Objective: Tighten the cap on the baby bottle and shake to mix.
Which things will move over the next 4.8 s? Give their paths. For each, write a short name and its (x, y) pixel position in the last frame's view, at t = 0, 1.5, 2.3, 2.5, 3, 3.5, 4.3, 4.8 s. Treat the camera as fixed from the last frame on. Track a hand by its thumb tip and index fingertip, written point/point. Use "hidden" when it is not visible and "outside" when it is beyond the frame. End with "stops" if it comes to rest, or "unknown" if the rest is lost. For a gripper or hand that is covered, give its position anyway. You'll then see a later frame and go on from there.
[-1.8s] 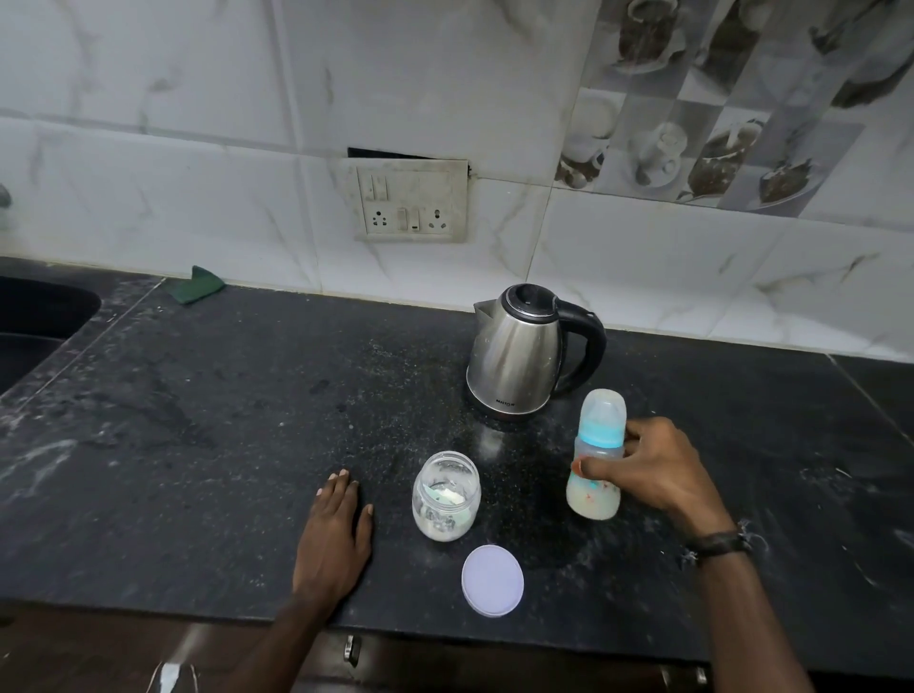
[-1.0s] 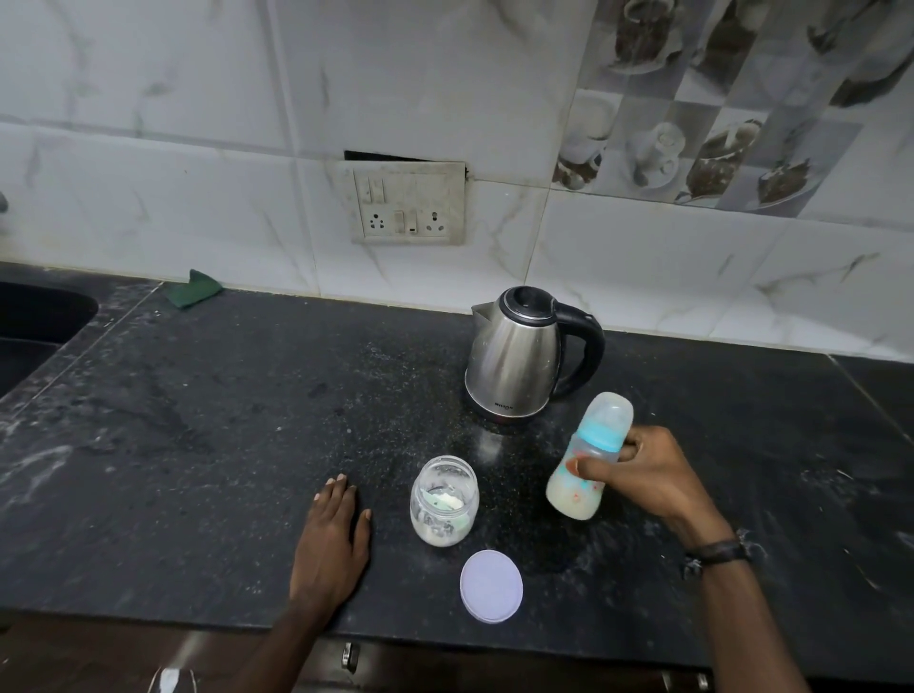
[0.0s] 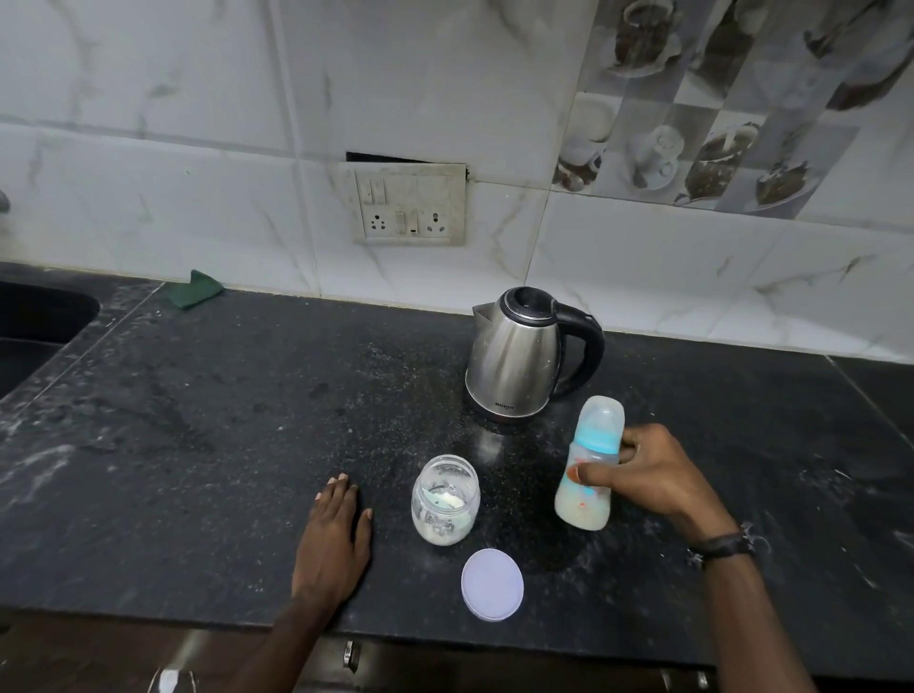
baby bottle with blue collar: (591, 463) (591, 476) (592, 473) (590, 477) (609, 449) (653, 454) (614, 484) (586, 493)
right hand: (573, 476)/(589, 459) (570, 487)/(594, 475) (573, 488)/(593, 473) (571, 492)/(592, 480) (592, 459)/(597, 447) (652, 456)/(634, 445) (618, 484)/(613, 468) (589, 486)/(587, 476)

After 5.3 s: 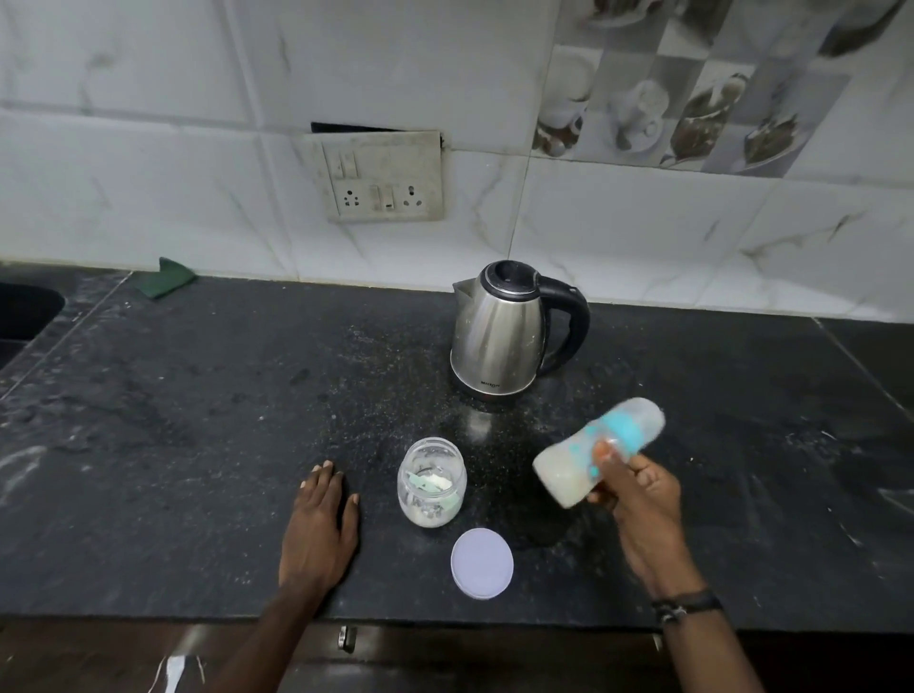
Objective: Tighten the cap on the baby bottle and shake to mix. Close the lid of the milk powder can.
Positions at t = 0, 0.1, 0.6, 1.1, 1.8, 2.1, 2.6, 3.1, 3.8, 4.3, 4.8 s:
baby bottle with blue collar: (598, 451) (582, 461) (576, 470) (582, 464) (540, 387) (533, 397) stops
clear milk powder jar: (431, 483) (431, 483) (431, 483) (431, 483) (431, 483) (431, 483) (431, 483) (431, 483) (436, 480) (427, 496) (413, 494)
round lavender lid: (483, 563) (483, 563) (483, 563) (483, 563) (483, 563) (483, 563) (483, 563) (480, 560) (471, 436) (428, 466) (425, 467)
left hand: (352, 500)/(339, 480) (351, 500)/(338, 481) (354, 498)/(341, 481) (354, 499)/(341, 482) (355, 501)/(341, 482) (355, 495)/(341, 480) (343, 488)/(339, 473) (411, 504)/(368, 454) (475, 522)/(421, 448) (469, 518)/(419, 463) (461, 499)/(423, 460)
right hand: (585, 461)/(582, 450) (571, 463)/(579, 449) (576, 464)/(577, 452) (573, 461)/(575, 453) (518, 399)/(547, 381) (513, 411)/(542, 390) (536, 428)/(571, 414) (459, 588)/(478, 521) (452, 459)/(488, 450) (436, 490)/(395, 444) (397, 439)/(430, 454)

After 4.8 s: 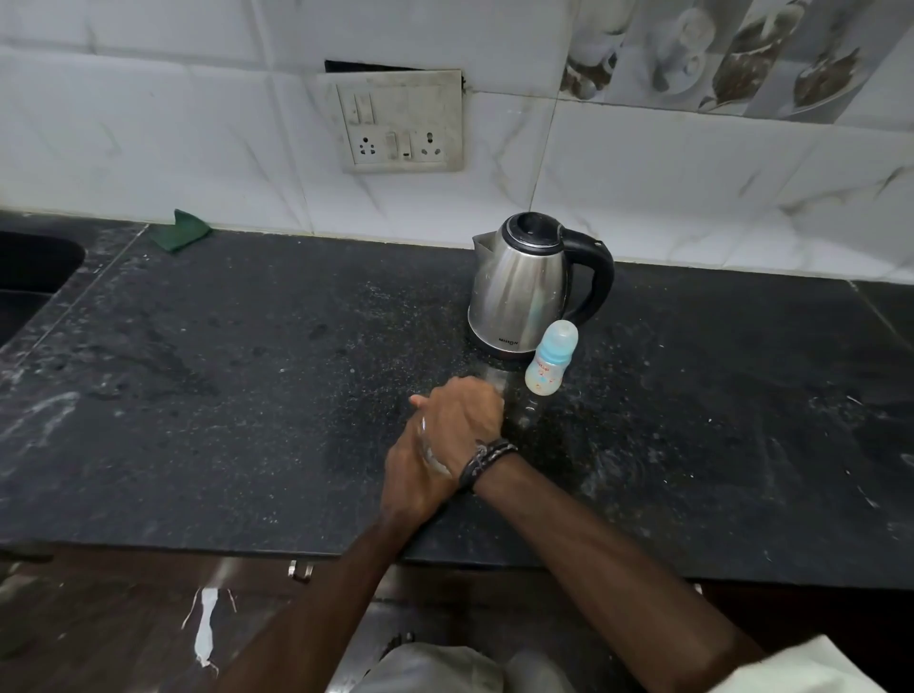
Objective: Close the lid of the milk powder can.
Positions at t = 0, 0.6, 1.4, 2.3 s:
clear milk powder jar: (430, 446) (441, 449) (445, 442) (490, 363)
round lavender lid: (443, 419) (440, 421) (454, 412) (490, 339)
left hand: (477, 452)/(440, 415) (483, 468)/(437, 414) (487, 466)/(447, 408) (517, 386)/(470, 331)
right hand: (415, 391)/(447, 407) (437, 435)/(434, 398) (446, 393)/(479, 410) (510, 391)/(527, 417)

